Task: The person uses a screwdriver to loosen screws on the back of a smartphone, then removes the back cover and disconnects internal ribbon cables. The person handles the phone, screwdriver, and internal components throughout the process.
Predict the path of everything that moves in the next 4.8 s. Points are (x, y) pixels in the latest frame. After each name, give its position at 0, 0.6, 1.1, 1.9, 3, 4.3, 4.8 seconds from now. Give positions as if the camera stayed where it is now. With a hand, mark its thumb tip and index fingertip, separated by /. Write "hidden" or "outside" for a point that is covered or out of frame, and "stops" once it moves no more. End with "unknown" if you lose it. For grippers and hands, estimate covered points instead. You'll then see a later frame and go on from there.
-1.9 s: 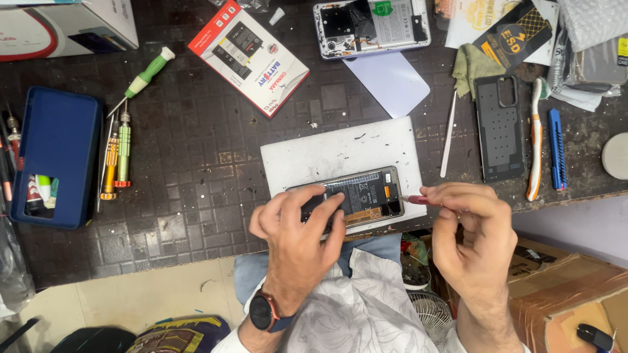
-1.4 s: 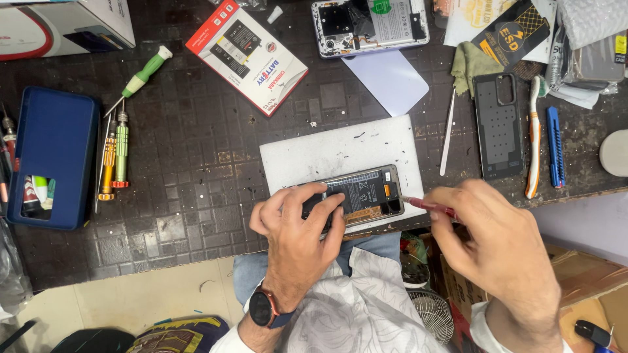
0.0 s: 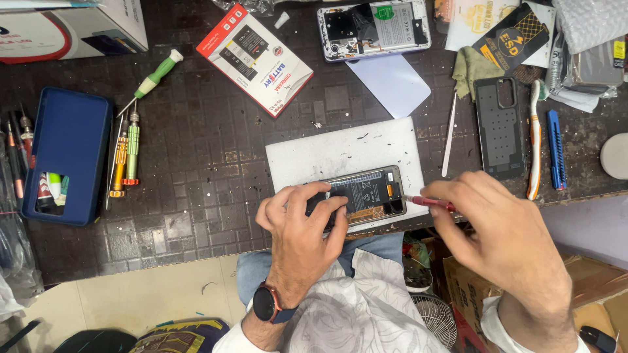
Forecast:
left hand: (341, 213)/(342, 204) (357, 221)/(351, 202) (363, 224)/(362, 219) (246, 188)/(242, 182) (251, 189)/(244, 180) (339, 241)/(314, 200) (323, 224)/(312, 215)
right hand: (436, 213)/(433, 195) (445, 212)/(454, 195) (448, 202)/(456, 194) (443, 201)/(460, 187) (421, 212)/(428, 191) (429, 218)/(429, 196) (425, 206)/(428, 194)

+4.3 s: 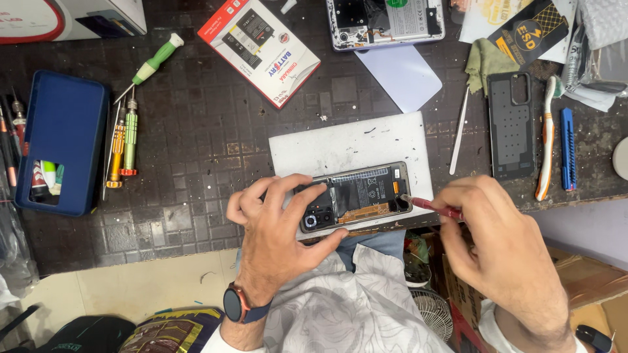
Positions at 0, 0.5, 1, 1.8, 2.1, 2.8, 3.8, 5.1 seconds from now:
red precision screwdriver: (435, 207) (437, 203) (440, 201) (443, 207) (431, 204) (449, 206) (465, 211) (424, 222)
left hand: (343, 237)/(320, 194) (328, 219)/(317, 210) (330, 213)/(317, 211) (343, 218)/(332, 207) (345, 219)/(333, 208) (349, 216)/(341, 209) (316, 209)/(315, 209) (251, 185)/(244, 203)
right hand: (440, 218)/(441, 195) (436, 205)/(439, 193) (447, 208)/(447, 191) (443, 217)/(441, 196) (442, 209)/(440, 194) (452, 213)/(457, 200) (469, 210)/(508, 197) (423, 225)/(439, 223)

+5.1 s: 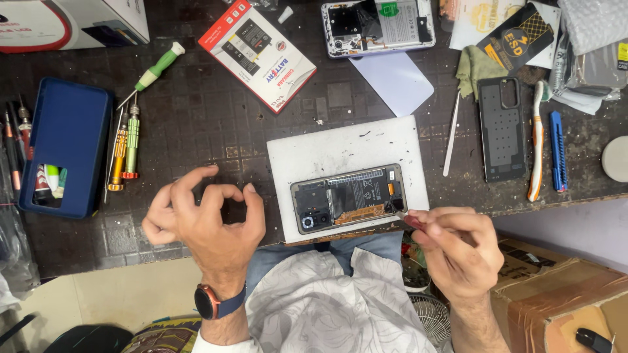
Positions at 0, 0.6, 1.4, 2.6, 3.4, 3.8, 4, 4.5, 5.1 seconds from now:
red precision screwdriver: (417, 224) (419, 226) (425, 224) (419, 225) (431, 225) (431, 229) (428, 225) (423, 226) (440, 226)
right hand: (417, 227)/(431, 224) (424, 228)/(433, 230) (440, 226)/(455, 223) (422, 236)/(432, 225) (430, 240)/(438, 215) (428, 245)/(435, 216) (433, 234)/(438, 217) (438, 239)/(435, 220) (444, 237)/(453, 218)

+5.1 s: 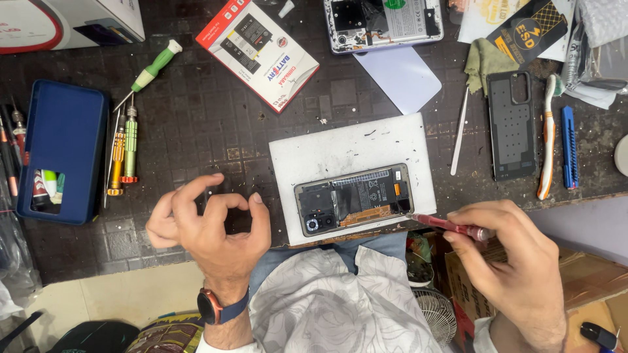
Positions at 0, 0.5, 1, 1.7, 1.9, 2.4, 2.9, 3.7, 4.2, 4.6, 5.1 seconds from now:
red precision screwdriver: (448, 226) (453, 228) (472, 219) (464, 221) (435, 224) (437, 220) (446, 222) (435, 217) stops
left hand: (255, 199)/(249, 212) (392, 246)/(381, 233) (322, 214)/(316, 214) (254, 183)/(245, 181) (254, 184)/(240, 180) (260, 192)/(238, 181) (261, 192)/(239, 181) (260, 194)/(240, 183) (262, 195)/(242, 184) stops
right hand: (452, 236)/(462, 217) (467, 228)/(477, 218) (462, 217)/(505, 202) (438, 216)/(491, 213) (423, 225)/(450, 223) (443, 224)/(445, 216) (455, 224)/(463, 219) (453, 227)/(459, 216) (455, 238)/(450, 219) (456, 235)/(453, 218) (456, 240)/(454, 215)

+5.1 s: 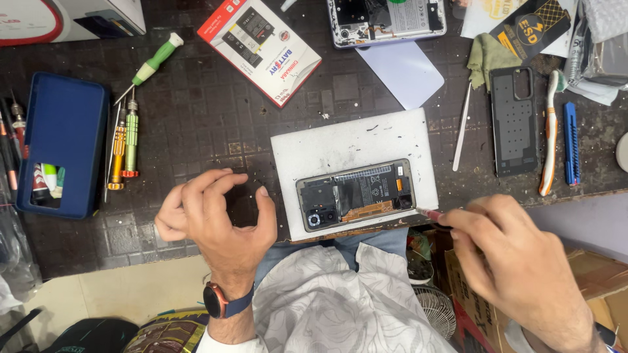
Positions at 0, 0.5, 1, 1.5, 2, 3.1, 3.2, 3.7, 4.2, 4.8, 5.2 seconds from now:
red precision screwdriver: (437, 216) (447, 216) (488, 214) (469, 211) (467, 210) (386, 210) (378, 207) (366, 200) (335, 209) hidden hidden
left hand: (261, 191)/(243, 182) (261, 190)/(243, 182) (367, 229)/(357, 213) (388, 226)/(388, 216) (394, 228)/(389, 213) (258, 184)/(255, 177) (261, 184)/(255, 175) (267, 188)/(258, 179) (269, 192)/(261, 182) stops
right hand: (456, 236)/(455, 211) (461, 231)/(461, 209) (506, 216)/(512, 206) (451, 209)/(500, 194) (449, 210)/(497, 190) (367, 211)/(409, 187) (360, 211)/(399, 185) (351, 205)/(386, 179) (334, 221)/(340, 199) (335, 235)/(319, 211) (338, 237)/(321, 205)

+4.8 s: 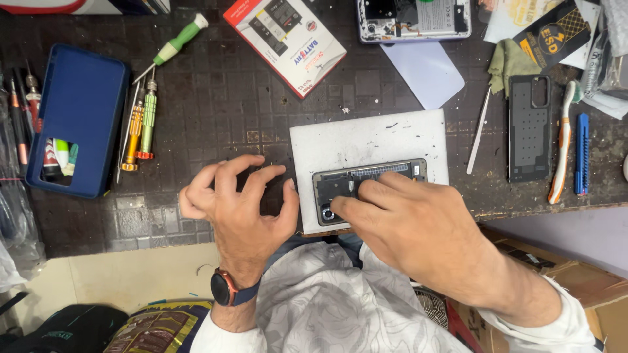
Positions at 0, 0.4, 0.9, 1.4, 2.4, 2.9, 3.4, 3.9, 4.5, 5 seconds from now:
red precision screwdriver: hidden hidden hidden (347, 201) (448, 176) (451, 177) (451, 178) (456, 182) (380, 192) (380, 191)
left hand: (287, 184)/(280, 175) (288, 185)/(280, 177) (288, 186)/(281, 177) (289, 185)/(283, 178) (332, 203)/(334, 200) (330, 198)/(331, 192) (330, 196)/(331, 191) (327, 209)/(325, 194) (332, 221)/(324, 207) (332, 220)/(326, 201)
right hand: (357, 229)/(343, 205) (360, 232)/(345, 199) (366, 231)/(346, 204) (366, 220)/(360, 203) (460, 182)/(474, 183) (466, 182)/(480, 184) (467, 181)/(483, 179) (468, 178)/(487, 161) (363, 201)/(405, 168) (364, 199)/(406, 165)

